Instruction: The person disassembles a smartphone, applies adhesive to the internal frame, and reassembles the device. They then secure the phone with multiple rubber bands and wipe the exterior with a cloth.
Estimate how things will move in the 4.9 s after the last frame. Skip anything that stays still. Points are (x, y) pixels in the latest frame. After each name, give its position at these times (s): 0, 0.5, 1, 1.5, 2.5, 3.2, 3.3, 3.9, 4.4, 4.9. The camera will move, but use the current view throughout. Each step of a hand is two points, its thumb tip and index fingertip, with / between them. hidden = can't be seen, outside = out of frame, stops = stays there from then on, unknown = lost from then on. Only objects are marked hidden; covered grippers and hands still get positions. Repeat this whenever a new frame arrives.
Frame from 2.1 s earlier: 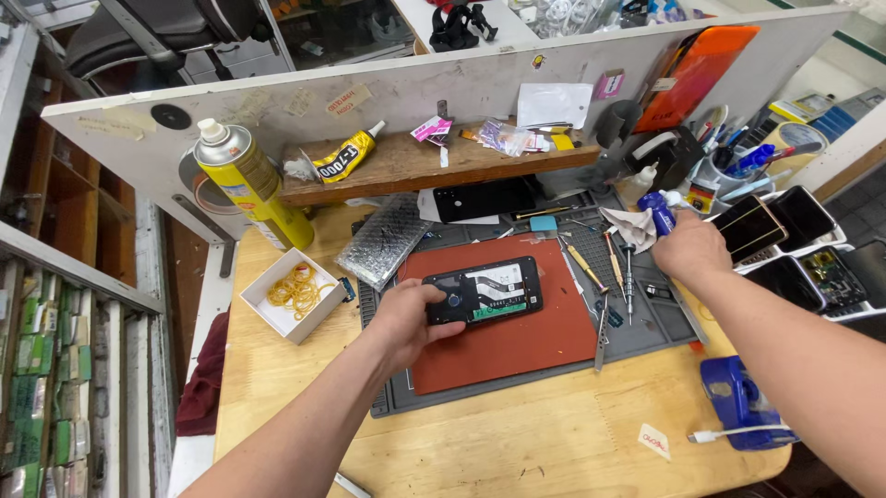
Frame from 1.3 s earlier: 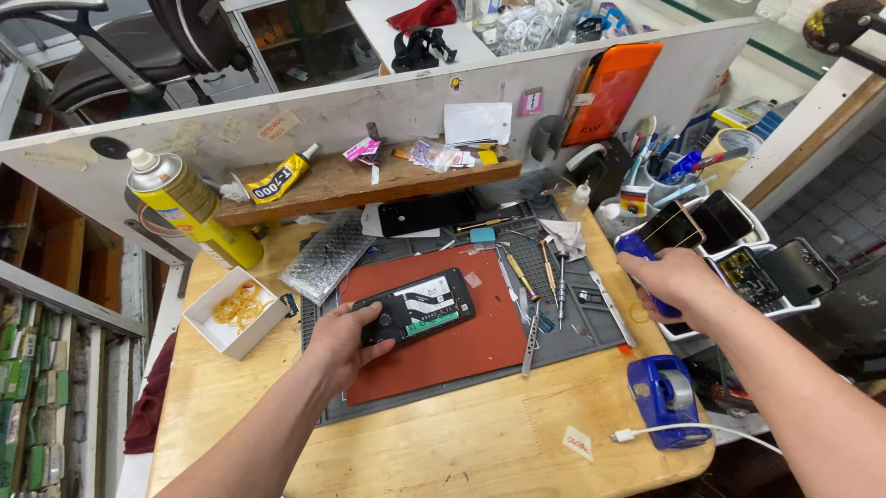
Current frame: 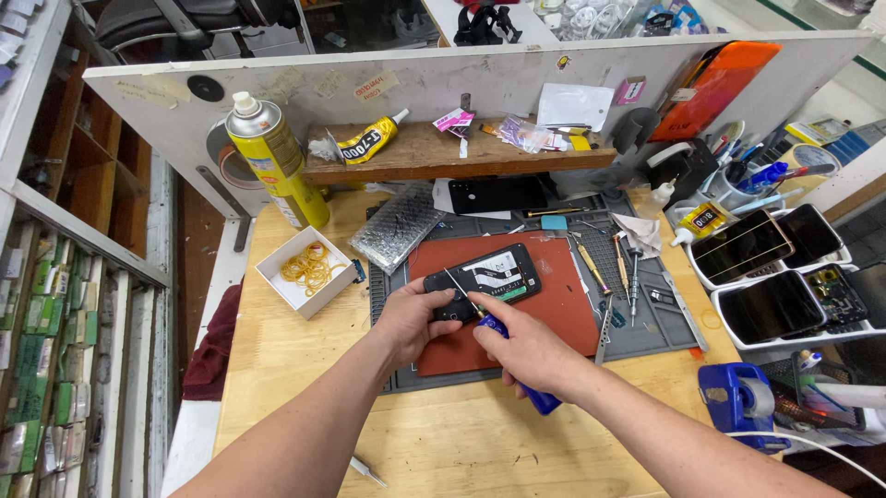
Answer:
blue electric glue remover tool: (516, 362) (502, 368) (498, 367) (496, 367) (508, 343) (530, 351) (539, 345) (696, 311) (683, 324) (689, 317)
right hand: (478, 332)/(471, 294) (465, 339)/(452, 300) (457, 335)/(452, 297) (458, 335)/(452, 296) (467, 313)/(467, 277) (488, 323)/(488, 285) (497, 322)/(499, 284) (657, 288)/(687, 279) (642, 290)/(683, 276) (479, 270)/(477, 257)

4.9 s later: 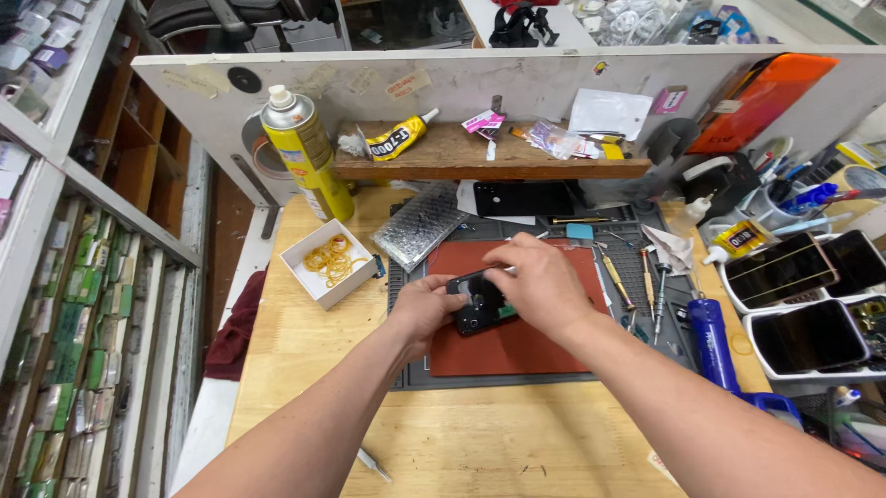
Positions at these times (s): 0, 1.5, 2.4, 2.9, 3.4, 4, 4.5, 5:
black smartphone with exposed internals: (496, 297) (468, 295) (538, 305) (603, 321) (613, 327) stops
blue phone back cover with black inside: (523, 198) (523, 198) (523, 198) (514, 202) (527, 240) (551, 271) (526, 230) (457, 276)
left hand: (464, 297)/(464, 283) (458, 297)/(458, 284) (481, 236)/(479, 217) (478, 217)/(485, 214) (472, 246)/(480, 247) (505, 284)/(512, 292) (473, 249)/(480, 253) (428, 295)/(416, 303)
right hand: (492, 275)/(491, 263) (465, 280)/(462, 278) (536, 299)/(530, 302) (579, 322)/(578, 342) (599, 246)/(581, 254) (602, 275)/(598, 264) (636, 275)/(629, 257) (609, 300)/(606, 292)

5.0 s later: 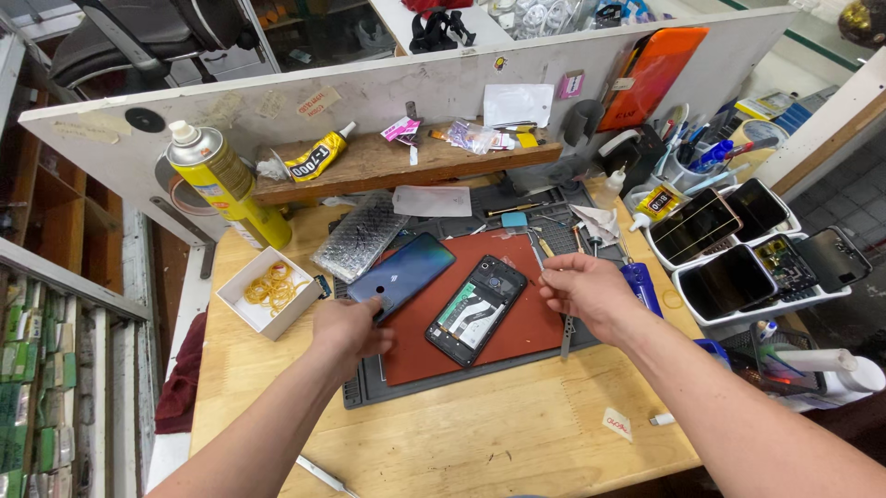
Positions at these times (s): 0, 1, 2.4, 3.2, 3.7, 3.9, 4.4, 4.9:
black smartphone with exposed internals: (476, 310) (476, 310) (476, 310) (476, 310) (476, 310) (492, 289) (479, 292) (477, 292)
gold precision screwdriver: (547, 250) (547, 250) (541, 258) (529, 283) (538, 284) (561, 251) (534, 244) (534, 244)
left hand: (374, 299)/(366, 309) (487, 305)/(484, 313) (485, 289)/(488, 298) (484, 312)/(485, 320) (491, 301)/(496, 310) (487, 303)/(465, 295) (492, 350)/(458, 302) (491, 351)/(458, 304)
right hand: (546, 274)/(544, 268) (503, 293)/(504, 300) (546, 246)/(553, 227) (533, 275)/(534, 255) (537, 283)/(545, 261) (550, 255)/(564, 236) (528, 249)/(536, 229) (526, 251)/(532, 230)

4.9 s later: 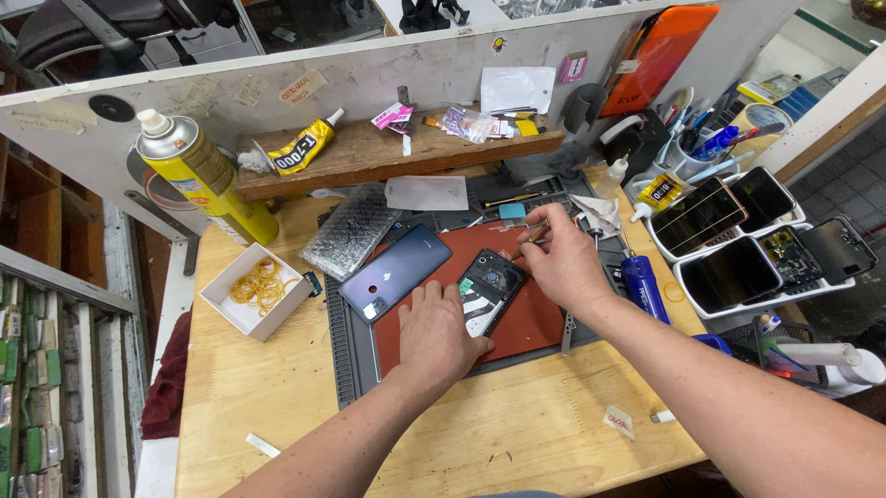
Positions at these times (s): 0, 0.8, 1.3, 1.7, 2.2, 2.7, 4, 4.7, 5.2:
black smartphone with exposed internals: (476, 297) (471, 299) (475, 304) (471, 309) (466, 345) stops
blue phone back cover with black inside: (396, 273) (396, 273) (396, 273) (396, 273) (396, 273) (406, 272) (462, 248) (448, 236) (413, 246)
gold precision screwdriver: (533, 238) (517, 232) (514, 242) (517, 236) (530, 241) (561, 272) (546, 260) (539, 274) (521, 351)
left hand: (489, 351)/(455, 302) (487, 350)/(453, 301) (488, 350)/(453, 298) (488, 350)/(453, 303) (469, 349)/(434, 300) (397, 290)/(387, 252) (430, 261)/(436, 263) (417, 248)/(419, 254) (379, 212)/(421, 207)
right hand: (525, 246)/(532, 224) (512, 241)/(514, 211) (509, 238)/(516, 216) (513, 242)/(520, 218) (534, 235)/(538, 202) (576, 249)/(579, 209) (514, 253)/(515, 256) (505, 267)/(510, 279) (479, 286)/(484, 299)

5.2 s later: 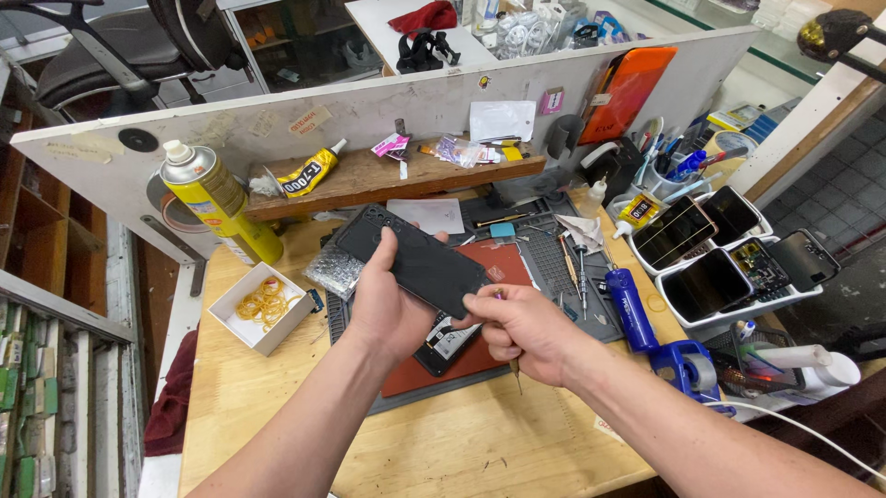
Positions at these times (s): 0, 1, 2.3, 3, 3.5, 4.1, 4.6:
blue phone back cover with black inside: (411, 260) (444, 301) (436, 273) (390, 255) (363, 301) (468, 306) (405, 286)
gold precision screwdriver: (511, 353) (470, 278) (551, 271) (548, 273) hidden hidden (533, 288)
left hand: (380, 230)/(418, 225) (396, 233)/(477, 269) (400, 231)/(465, 251) (373, 224)/(399, 255) (390, 306)/(354, 313) (488, 334)/(449, 298) (435, 297)/(384, 273)
right hand: (472, 296)/(477, 308) (472, 285)/(486, 283) (545, 281)/(545, 262) (548, 283)/(551, 259) (530, 265)/(535, 259) (533, 278)/(536, 261) (606, 233)/(604, 234)

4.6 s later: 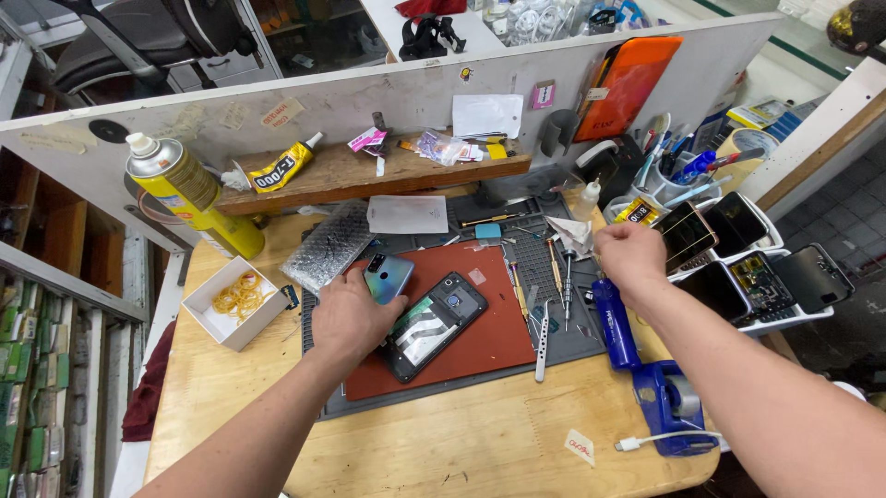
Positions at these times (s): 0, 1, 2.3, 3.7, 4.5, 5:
blue phone back cover with black inside: (378, 288) (444, 312) (341, 286) stops
yellow T-7000 glue tube: (281, 167) (281, 167) (353, 169) (443, 276) (461, 271) (492, 249)
left hand: (407, 301)/(358, 273) (450, 343)/(434, 270) (342, 172)/(341, 145) (421, 283)/(430, 277) (448, 258)/(442, 278) (454, 233)/(464, 240)
right hand: (598, 238)/(597, 238) (489, 290)/(490, 278) (445, 235)/(434, 241) (456, 268)/(451, 268) (463, 281)/(461, 258) (501, 237)/(488, 241)

